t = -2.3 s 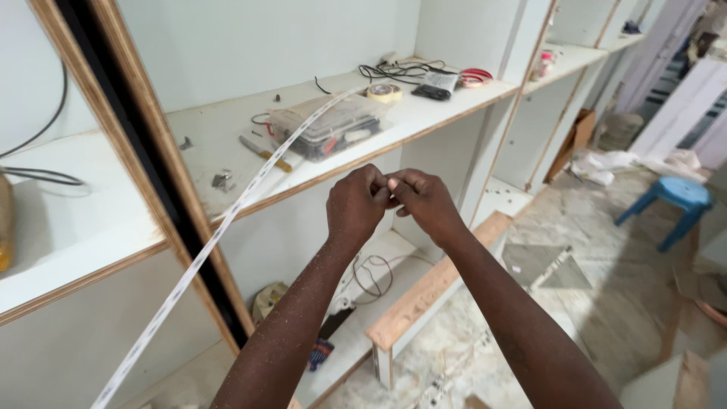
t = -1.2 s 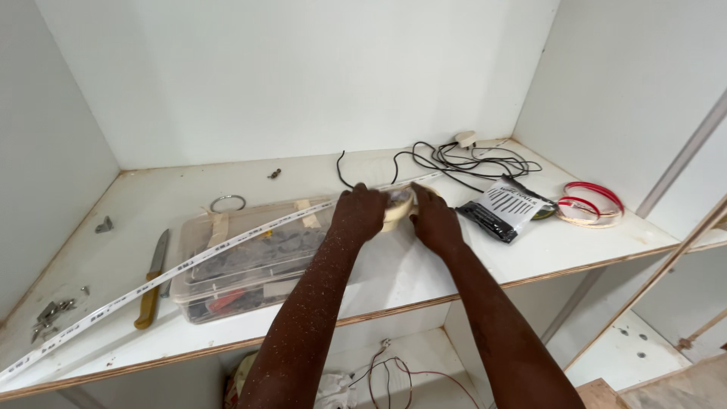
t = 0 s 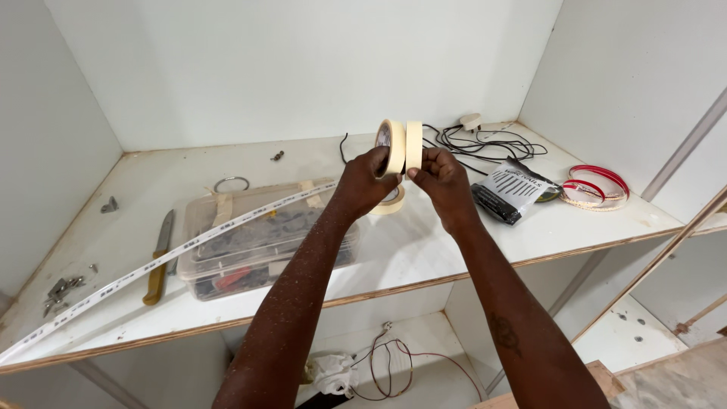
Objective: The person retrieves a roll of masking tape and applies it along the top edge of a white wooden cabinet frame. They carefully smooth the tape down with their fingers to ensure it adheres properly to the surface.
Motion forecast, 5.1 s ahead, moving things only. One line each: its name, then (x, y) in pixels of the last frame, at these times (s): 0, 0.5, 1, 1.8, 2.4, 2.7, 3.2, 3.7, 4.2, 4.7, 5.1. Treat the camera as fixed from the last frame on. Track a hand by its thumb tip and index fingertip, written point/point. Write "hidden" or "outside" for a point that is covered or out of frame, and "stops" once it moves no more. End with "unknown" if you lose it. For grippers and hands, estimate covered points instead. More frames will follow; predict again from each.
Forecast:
cream masking tape roll: (391, 147) (334, 156) (125, 355) hidden hidden hidden hidden hidden hidden hidden hidden
cream masking tape roll: (413, 147) (367, 162) (163, 330) hidden hidden hidden hidden hidden hidden hidden hidden
left hand: (400, 179)/(395, 160) (361, 195)/(352, 180) (171, 407)/(170, 356) unknown
right hand: (410, 169)/(414, 157) (378, 176)/(370, 173) (190, 387)/(194, 334) unknown

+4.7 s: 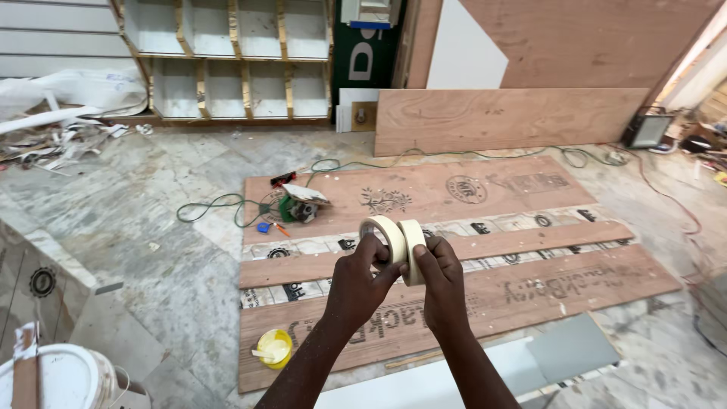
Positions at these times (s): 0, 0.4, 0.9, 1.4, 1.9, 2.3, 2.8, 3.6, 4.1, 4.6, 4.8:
cream masking tape roll: (383, 244) (365, 272) (337, 290) (329, 289) (340, 276) (328, 263) (279, 209) (308, 156) (377, 158) (509, 187) (599, 221)
cream masking tape roll: (411, 251) (380, 286) (354, 300) (342, 303) (353, 280) (342, 261) (294, 215) (285, 138) (366, 139) (529, 200) (623, 256)
left hand: (405, 267)/(382, 257) (363, 303)/(349, 286) (329, 320)/(317, 295) (324, 321)/(314, 296) (336, 312)/(326, 270) (322, 281)/(314, 245) (258, 240)/(227, 160) (237, 125)/(257, 81) (334, 99)/(362, 92) (512, 135)/(547, 145) (623, 175)/(661, 196)
right hand: (421, 247)/(413, 247) (372, 294)/(379, 284) (342, 311)/(354, 292) (332, 314)/(342, 297) (344, 290)/(351, 272) (330, 279)/(341, 260) (275, 237)/(293, 214) (256, 145)/(290, 137) (338, 141)/(368, 144) (495, 186)/(530, 206) (583, 233)/(621, 264)

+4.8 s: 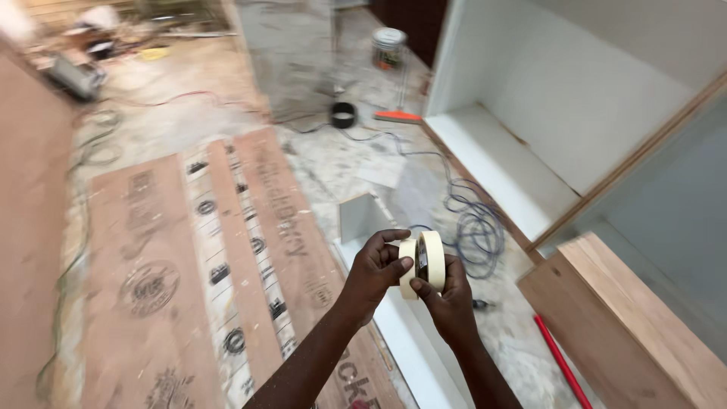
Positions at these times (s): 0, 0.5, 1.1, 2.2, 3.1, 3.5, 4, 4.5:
cream masking tape roll: (408, 268) (530, 231) (502, 334) (433, 345) (461, 360) stops
cream masking tape roll: (432, 261) (548, 256) (551, 348) (520, 399) (528, 403) (534, 408) outside outside
left hand: (409, 258)/(408, 234) (543, 231)/(547, 225) (519, 343)/(526, 342) (434, 370)/(444, 372) (523, 393)/(541, 395) (526, 400)/(534, 394) stops
right hand: (415, 280)/(429, 261) (525, 258)/(544, 258) (534, 350)/(549, 347) (507, 399)/(519, 398) (518, 408)/outside stops

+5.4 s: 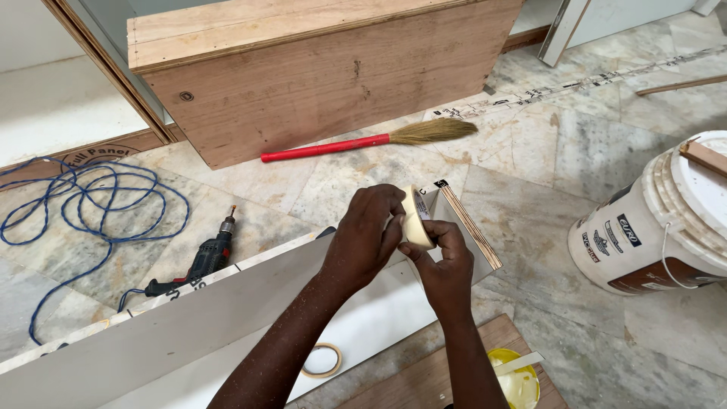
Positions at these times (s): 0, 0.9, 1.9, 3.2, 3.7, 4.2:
cream masking tape roll: (417, 218) (502, 215) (419, 233) (418, 224) stops
left hand: (398, 224)/(397, 201) (352, 239)/(350, 214) (418, 215)/(404, 209) (409, 185)/(399, 192) (407, 186)/(398, 193) (408, 193)/(399, 197)
right hand: (400, 246)/(421, 227) (476, 221)/(493, 221) (422, 238)/(410, 239) (417, 239)/(418, 220) stops

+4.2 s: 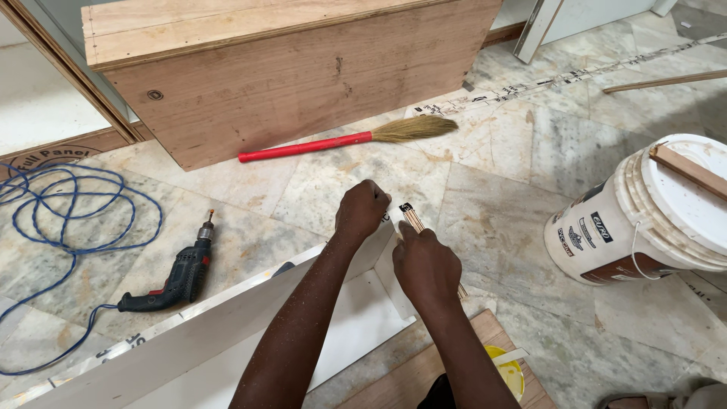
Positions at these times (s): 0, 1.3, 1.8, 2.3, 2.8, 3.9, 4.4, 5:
cream masking tape roll: (401, 232) hidden (397, 239) (381, 262) (382, 266) (364, 318) (363, 329) (352, 329)
left hand: (388, 198)/(379, 201) (397, 220)/(386, 212) (400, 219)/(388, 208) (395, 222)/(385, 211) (394, 219)/(387, 211) (401, 216)/(388, 204) (412, 203)/(392, 198) (379, 225)/(373, 213)
right hand: (400, 243)/(402, 226) (396, 252)/(403, 229) (399, 241)/(403, 224) (400, 239)/(395, 224) (405, 224)/(393, 213) (374, 295)/(369, 287) (368, 310)/(361, 303) (356, 304)/(351, 298)

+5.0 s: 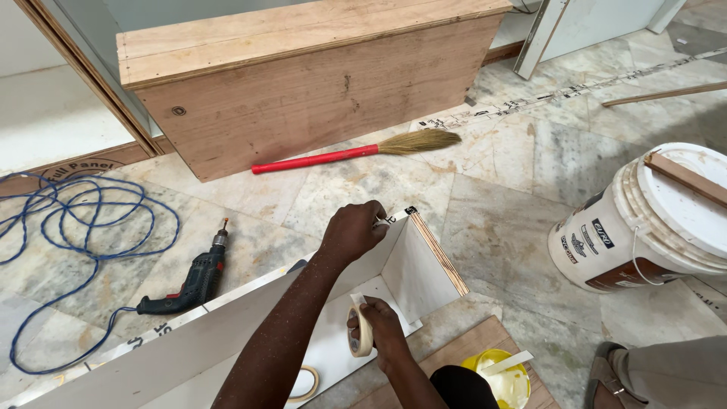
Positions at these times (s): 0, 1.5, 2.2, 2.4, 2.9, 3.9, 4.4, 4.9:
cream masking tape roll: (360, 331) (388, 258) (387, 260) (386, 261) (382, 260) (376, 271) (372, 278) (361, 300)
left hand: (385, 230)/(380, 218) (376, 210)/(366, 215) (373, 206)/(365, 214) (373, 206)/(365, 214) (373, 210)/(364, 215) (379, 234)/(370, 225) (380, 236)/(366, 222) (371, 251)/(371, 215)
right hand: (364, 306)/(359, 301) (388, 240)/(389, 238) (389, 236)/(389, 237) (388, 236)/(387, 237) (384, 237)/(385, 236) (381, 232)/(378, 243) (380, 244)/(377, 244) (361, 281)/(360, 274)

